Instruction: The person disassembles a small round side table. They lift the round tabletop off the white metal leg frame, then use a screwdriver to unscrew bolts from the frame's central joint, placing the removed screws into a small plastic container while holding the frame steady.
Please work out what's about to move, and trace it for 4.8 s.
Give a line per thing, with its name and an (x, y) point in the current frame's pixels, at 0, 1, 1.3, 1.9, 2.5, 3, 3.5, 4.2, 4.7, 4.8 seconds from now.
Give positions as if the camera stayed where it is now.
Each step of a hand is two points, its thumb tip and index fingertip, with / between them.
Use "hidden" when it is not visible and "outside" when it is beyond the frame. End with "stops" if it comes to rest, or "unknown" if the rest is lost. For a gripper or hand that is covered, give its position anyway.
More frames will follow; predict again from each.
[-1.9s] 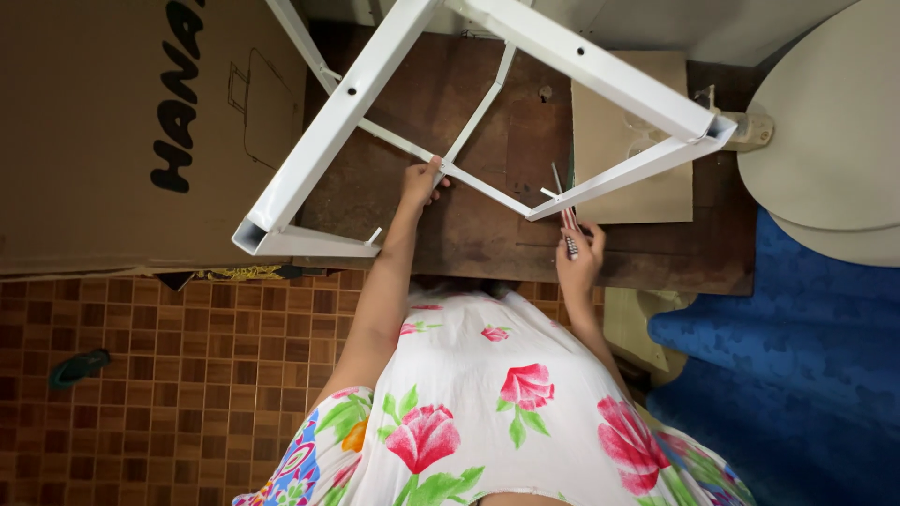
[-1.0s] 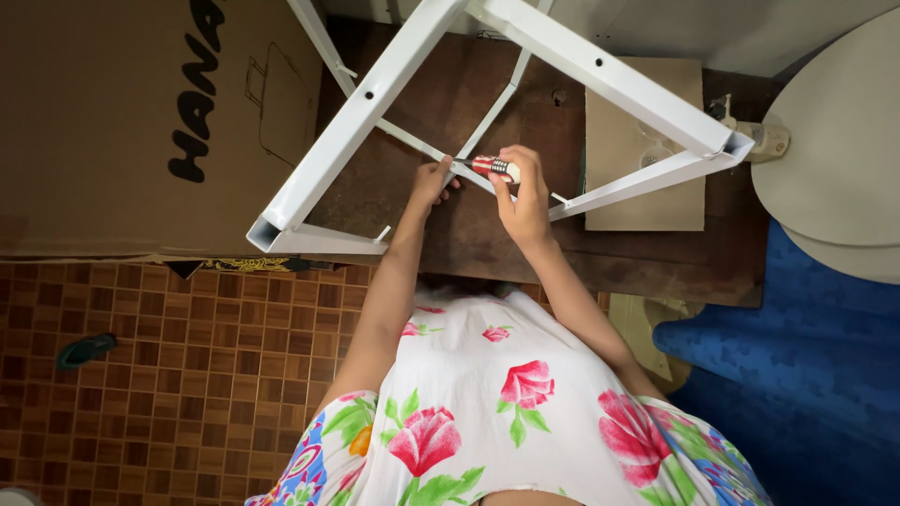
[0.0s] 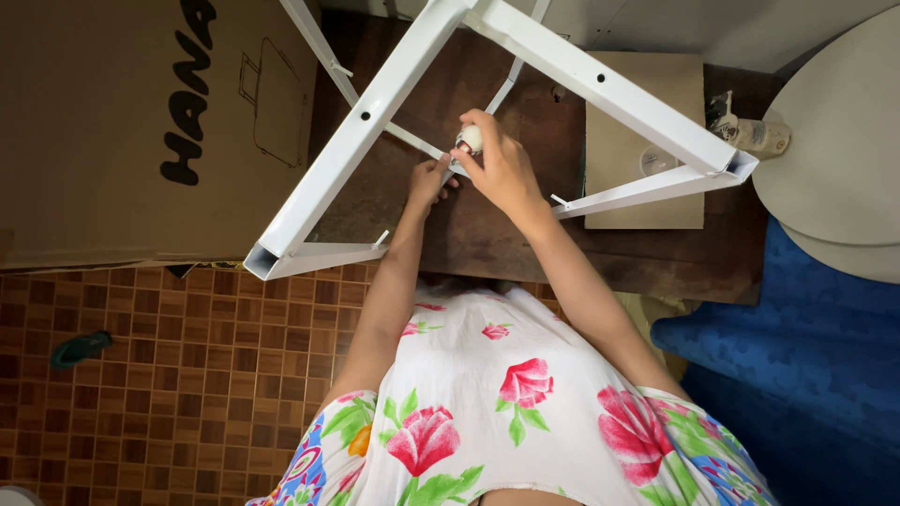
red and white screwdriver: (467, 145) (468, 131) (466, 127) (484, 127) (484, 126) (488, 122) (493, 119) stops
left hand: (446, 153)/(452, 173) (451, 159)/(453, 171) (451, 163)/(452, 173) (451, 149)/(457, 159) stops
right hand: (455, 150)/(468, 117) (458, 138)/(461, 111) (466, 136)/(464, 104) (480, 137)/(482, 104) (481, 133)/(480, 105) (488, 129)/(488, 100) (492, 128)/(490, 97) (485, 127)/(487, 92) (491, 121)/(493, 88) (496, 120)/(497, 86)

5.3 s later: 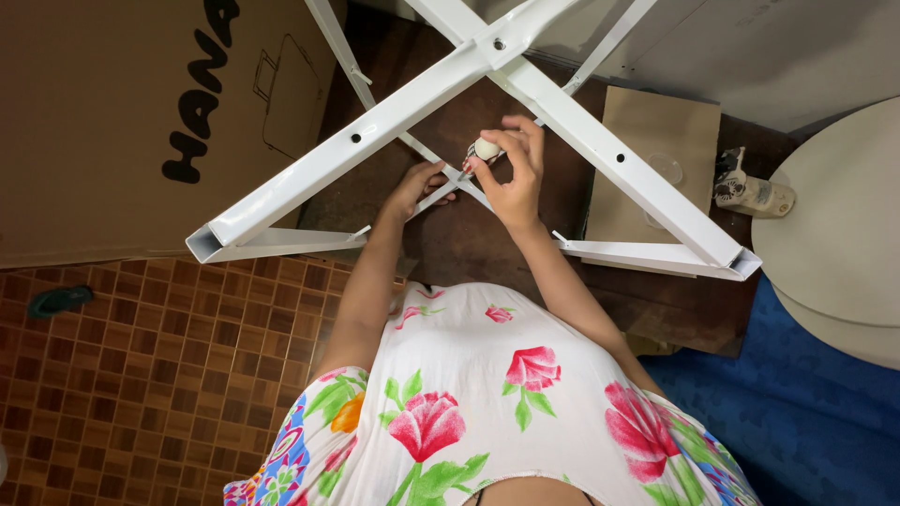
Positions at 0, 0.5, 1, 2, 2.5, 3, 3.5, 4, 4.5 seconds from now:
right hand: (478, 159)/(487, 135) (469, 164)/(474, 137) (465, 165)/(470, 138) (474, 158)/(479, 126) (464, 170)/(470, 145) (467, 167)/(470, 139) (466, 164)/(477, 141) stops

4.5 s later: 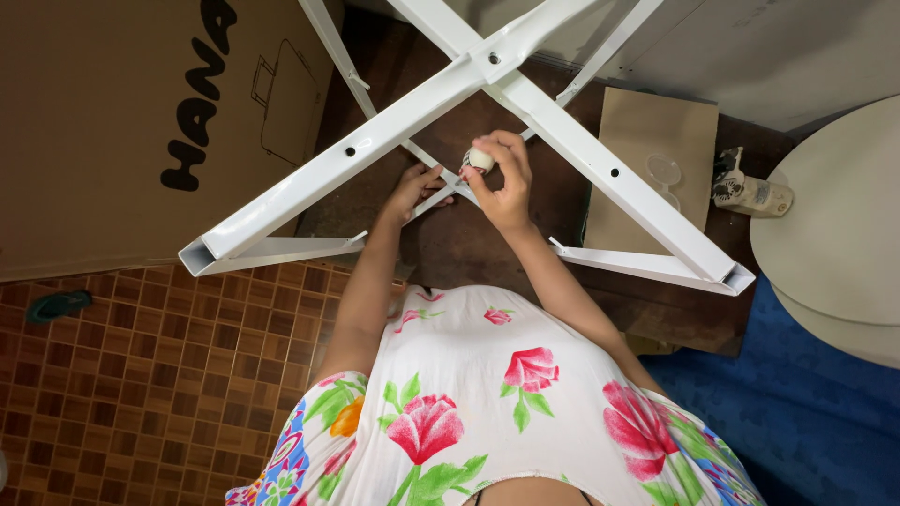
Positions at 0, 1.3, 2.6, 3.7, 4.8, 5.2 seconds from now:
red and white screwdriver: (477, 162) (475, 156) (467, 169) (468, 172) (470, 174) (510, 172)
right hand: (468, 168)/(477, 141) (462, 164)/(473, 132) (449, 174)/(457, 134) (449, 179)/(464, 134) (470, 176)/(464, 145) (488, 166)/(492, 159)

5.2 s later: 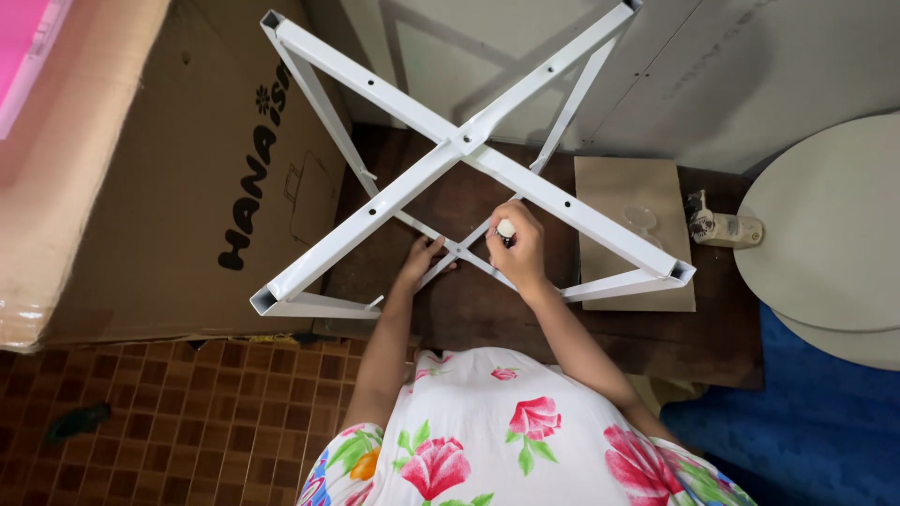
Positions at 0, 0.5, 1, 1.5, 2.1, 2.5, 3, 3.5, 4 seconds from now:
red and white screwdriver: (506, 233) (462, 251) (463, 251) (463, 254) (460, 250) stops
right hand: (487, 229)/(490, 223) (455, 258)/(467, 256) (462, 257)/(469, 252) (462, 254)/(470, 252) (464, 259)/(466, 255) (463, 255)/(461, 253) (464, 255)/(463, 253) (461, 262)/(464, 257) (457, 258)/(460, 254)

